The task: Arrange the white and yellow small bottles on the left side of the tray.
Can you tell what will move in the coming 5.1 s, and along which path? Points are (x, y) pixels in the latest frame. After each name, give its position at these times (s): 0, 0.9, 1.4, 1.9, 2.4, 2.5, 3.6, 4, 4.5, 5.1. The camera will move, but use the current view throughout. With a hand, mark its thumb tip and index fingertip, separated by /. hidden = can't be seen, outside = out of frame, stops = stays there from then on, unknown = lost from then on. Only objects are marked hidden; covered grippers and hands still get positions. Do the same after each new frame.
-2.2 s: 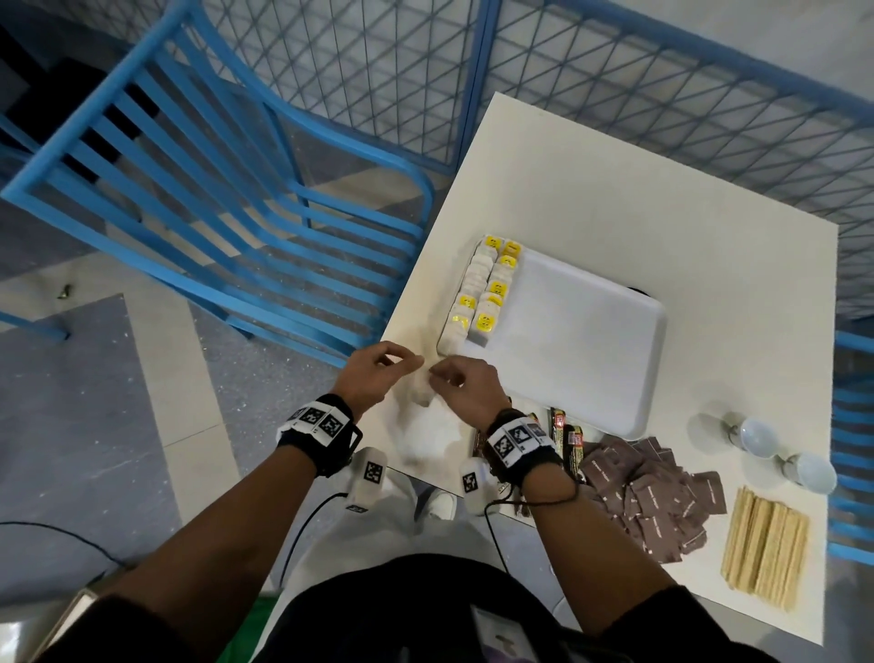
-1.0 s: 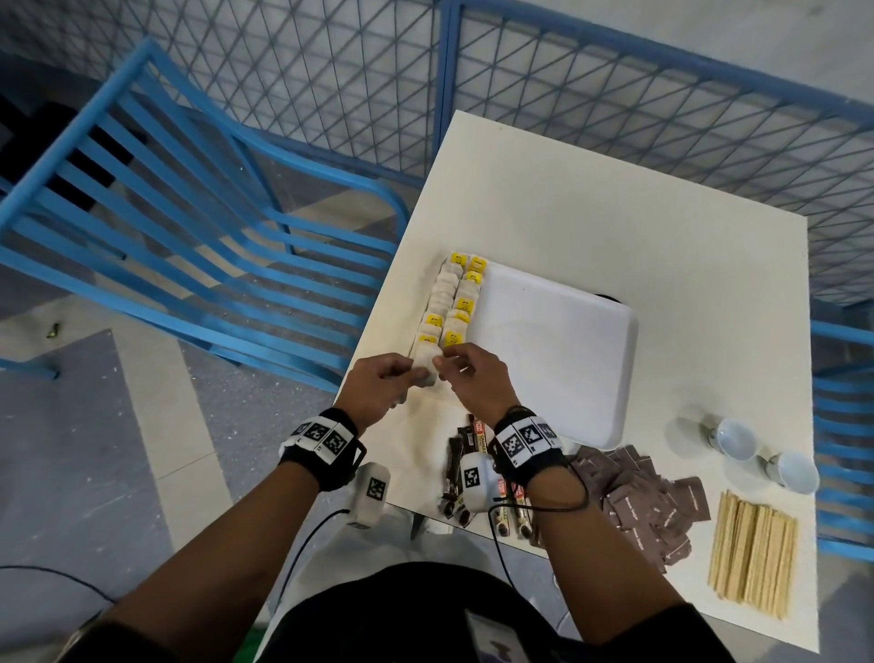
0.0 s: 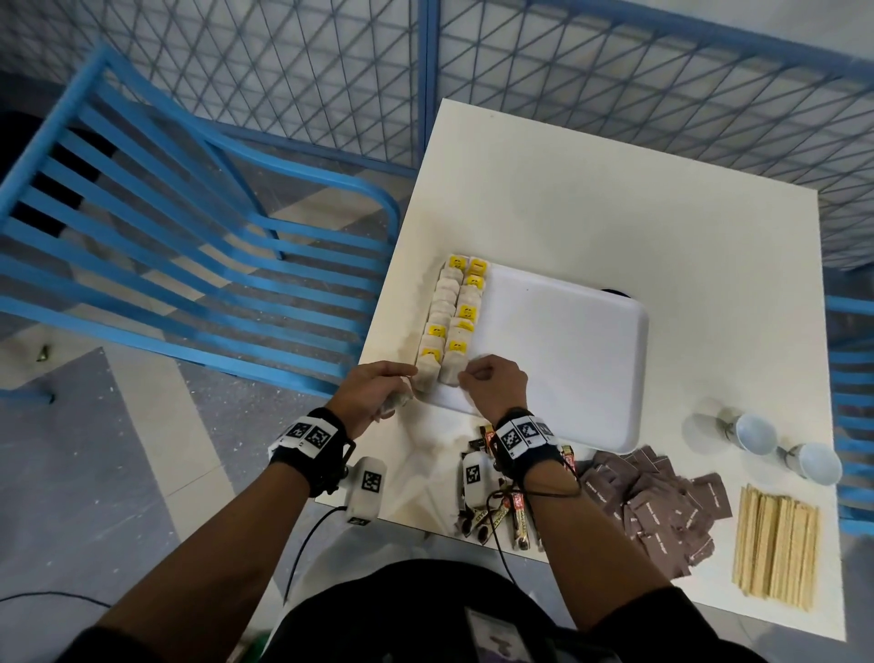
white tea bag: (395, 399) (393, 397) (394, 404) (418, 379) (416, 378) (418, 379) (412, 365) (415, 362) (452, 371) (452, 378)
left hand: (401, 393)/(412, 378) (404, 383)/(409, 367) (409, 388)/(417, 381) (412, 364)/(415, 378) (408, 373)/(411, 373) (410, 373)/(417, 374) (425, 381)/(423, 375) (425, 378)/(420, 385) (394, 411)/(416, 392) (398, 405)/(403, 388)
right hand: (463, 376)/(466, 372) (458, 367)/(462, 364) (436, 376)/(442, 364) (426, 389)/(433, 378) (429, 372)/(428, 363) (427, 362)/(429, 353) (423, 357)/(421, 352) (427, 354)/(425, 348) (463, 364)/(466, 364) (461, 378)/(467, 375)

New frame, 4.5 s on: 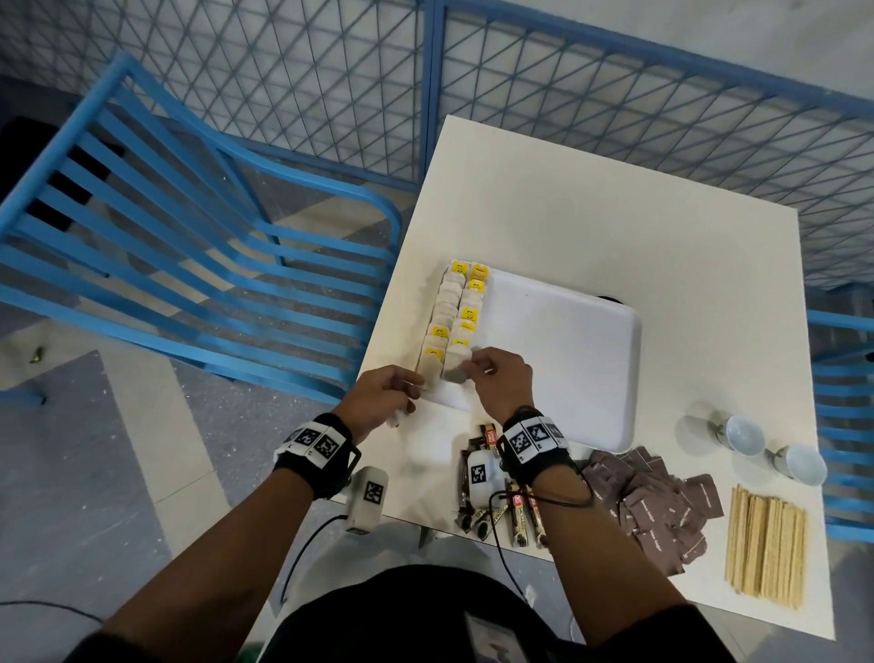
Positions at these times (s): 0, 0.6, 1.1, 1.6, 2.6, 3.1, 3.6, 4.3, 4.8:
white tea bag: hidden hidden (395, 407) (396, 402) (423, 388) (424, 383) (429, 389) (426, 374) (452, 383)
left hand: (398, 406)/(420, 389) (402, 401)/(407, 385) (402, 402)/(406, 379) (400, 390)/(405, 379) (411, 389)/(415, 381) (424, 402)/(427, 396) (437, 407)/(433, 402) (431, 398)/(426, 399) (414, 389)/(419, 386)
right hand: (466, 363)/(468, 362) (463, 377)/(468, 375) (458, 374)/(471, 373) (447, 379)/(466, 379) (425, 369)/(424, 363) (427, 375)/(425, 364) (431, 375)/(428, 373) (434, 375)/(444, 356) (461, 391)/(463, 391)

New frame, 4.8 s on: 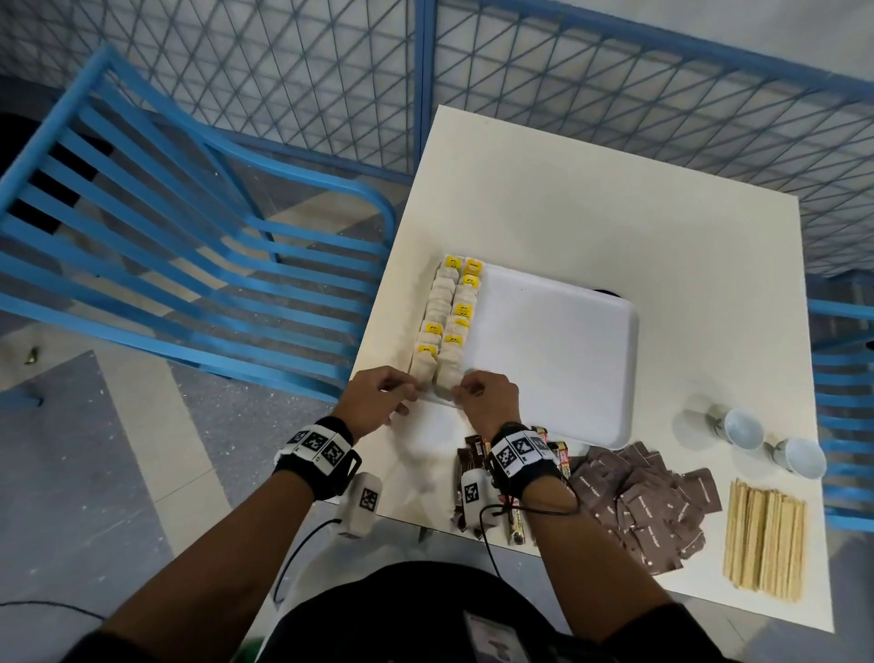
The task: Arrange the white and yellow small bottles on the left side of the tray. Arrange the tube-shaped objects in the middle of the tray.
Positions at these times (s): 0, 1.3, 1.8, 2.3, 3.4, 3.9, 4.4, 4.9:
brown coffee stick sachet: hidden hidden hidden hidden (514, 371) (521, 354) (524, 380) (532, 358)
bunch of brown stick sachets: (463, 481) (483, 463) (478, 453) (470, 448) (465, 427) (472, 411) (467, 386) (473, 348)
left hand: (407, 388)/(412, 385) (506, 514)/(472, 452) (486, 482)/(465, 446) (473, 478)/(465, 451) (470, 415)/(491, 406) (494, 402)/(507, 398) (475, 370)/(488, 365) (485, 313)/(487, 318)
right hand: (456, 389)/(458, 389) (522, 491)/(529, 471) (512, 493)/(516, 462) (525, 484)/(524, 463) (508, 390)/(523, 377) (514, 372)/(529, 356) (520, 397)/(519, 381) (530, 373)/(530, 358)

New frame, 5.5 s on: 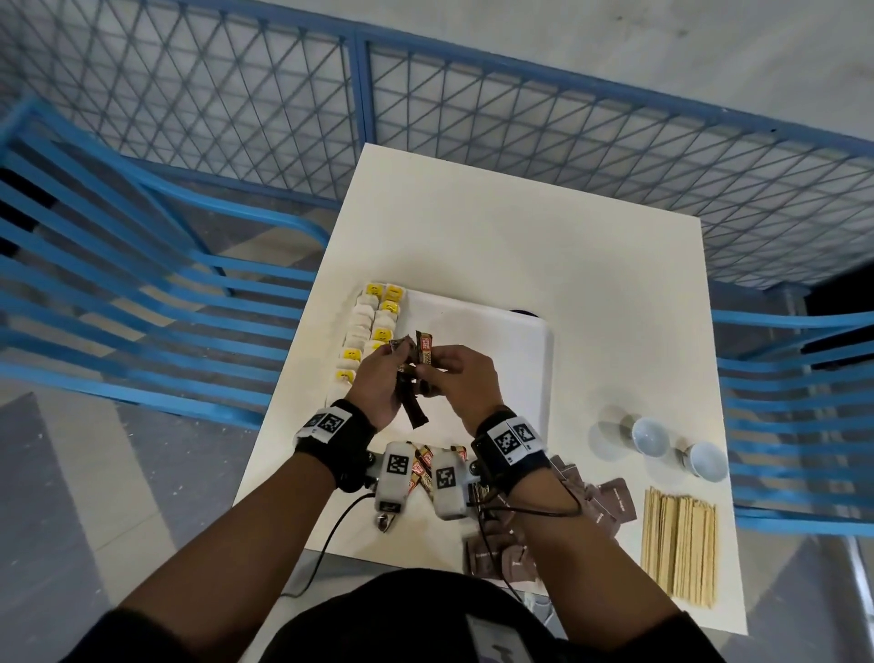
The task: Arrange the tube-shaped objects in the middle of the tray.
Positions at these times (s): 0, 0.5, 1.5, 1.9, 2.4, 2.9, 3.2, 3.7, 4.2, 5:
brown coffee stick sachet: (425, 358) (437, 340) (426, 335) (418, 321) (428, 309) (428, 306) stops
brown coffee stick sachet: hidden hidden hidden hidden hidden hidden (363, 328) (393, 315) (407, 344) (423, 314)
bunch of brown stick sachets: (407, 387) (378, 368) (375, 365) (364, 346) (345, 340) (353, 336) (359, 341) (363, 342) (370, 357) (343, 349)
left hand: (407, 344)/(421, 347) (375, 331)/(381, 325) (404, 325)/(406, 325) (390, 305)/(390, 306) (371, 293)/(360, 306) (366, 307)/(370, 303) (379, 291)/(387, 300) (389, 294)/(392, 296) (415, 326)/(409, 327) (374, 306)/(364, 321)
right hand: (417, 371)/(426, 357) (436, 349)/(441, 337) (454, 335)/(445, 330) (429, 327)/(426, 312) (436, 319)/(438, 300) (429, 309)/(436, 295) (428, 302)/(432, 294) (394, 321)/(403, 322) (419, 310)/(418, 317) (427, 322)/(429, 307)

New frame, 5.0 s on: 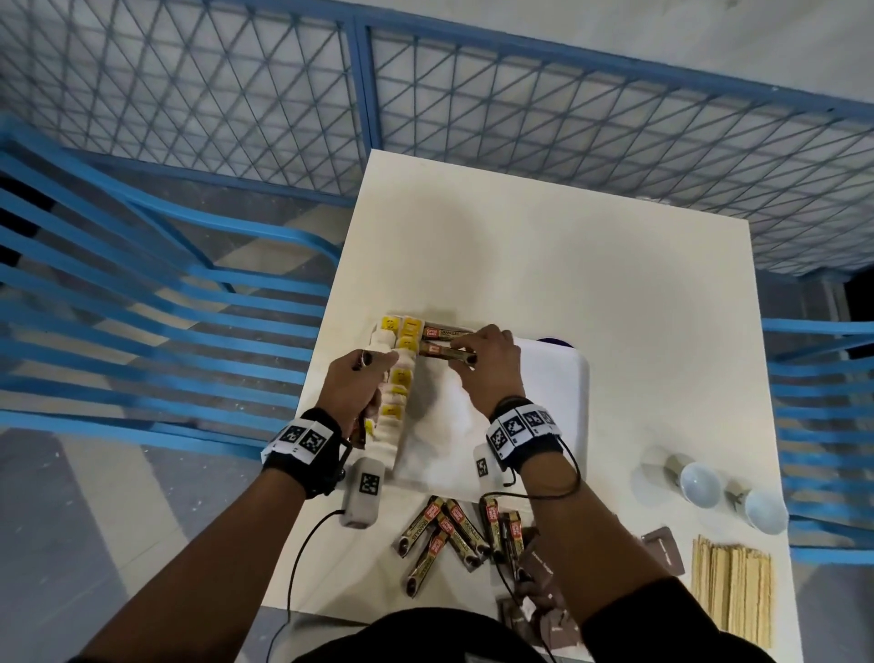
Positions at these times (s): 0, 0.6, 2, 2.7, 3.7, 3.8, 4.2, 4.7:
brown coffee stick sachet: hidden (374, 391) (405, 370) (444, 370) (440, 366) (441, 363) stops
bunch of brown stick sachets: (362, 406) (364, 399) (339, 375) hidden hidden hidden hidden hidden
left hand: (393, 355)/(384, 373) (381, 360)/(393, 366) (344, 351)/(352, 347) (421, 357)/(420, 382) (369, 364)/(385, 368) (369, 357)/(384, 369) (374, 353)/(388, 370) (380, 354)/(384, 360)
right hand: (451, 364)/(453, 347) (451, 360)/(456, 344) (431, 382)/(425, 382) (469, 369)/(462, 395) (450, 380)/(453, 366) (448, 377)/(453, 360) (445, 372)/(449, 362) (431, 366)/(431, 360)

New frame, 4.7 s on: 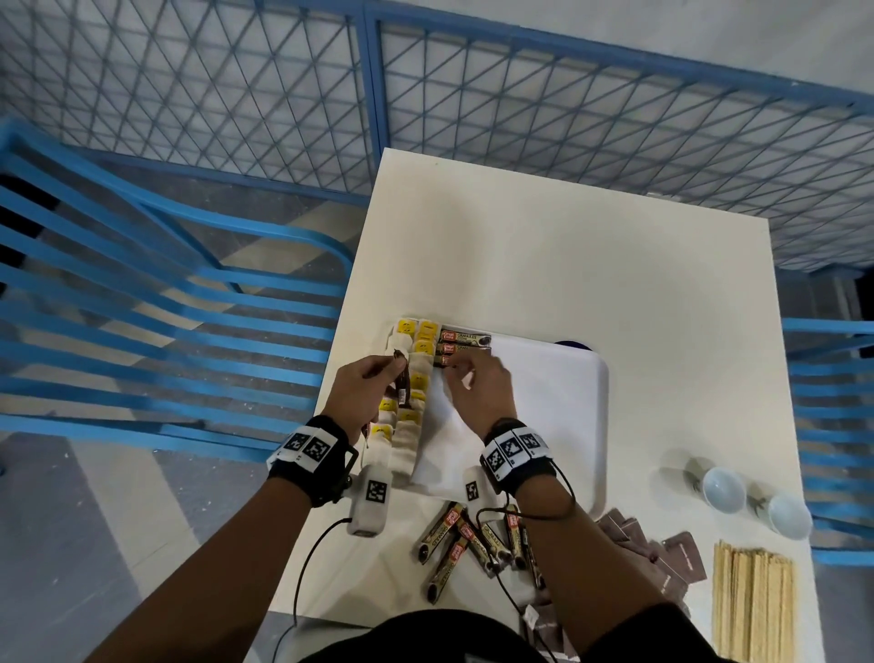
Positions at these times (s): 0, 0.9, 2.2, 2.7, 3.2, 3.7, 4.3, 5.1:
brown coffee stick sachet: (402, 380) (447, 389) (454, 388) (466, 384) (457, 376) (455, 374) (457, 377) (459, 384)
brown coffee stick sachet: (374, 441) (396, 450) (391, 447) (395, 426) (398, 408) (401, 391) (429, 383) (469, 401)
left hand: (399, 360)/(403, 365) (434, 371)/(424, 388) (433, 386)/(428, 379) (392, 375)/(394, 382) (400, 386)/(402, 369) (396, 375)/(388, 365) (411, 372)/(404, 372) (453, 419)/(448, 416)
right hand: (450, 371)/(449, 365) (469, 387)/(459, 397) (469, 385)/(474, 379) (471, 391)/(474, 378) (462, 385)/(468, 374) (460, 384)/(464, 371) (434, 388)/(442, 380) (484, 382)/(486, 373)

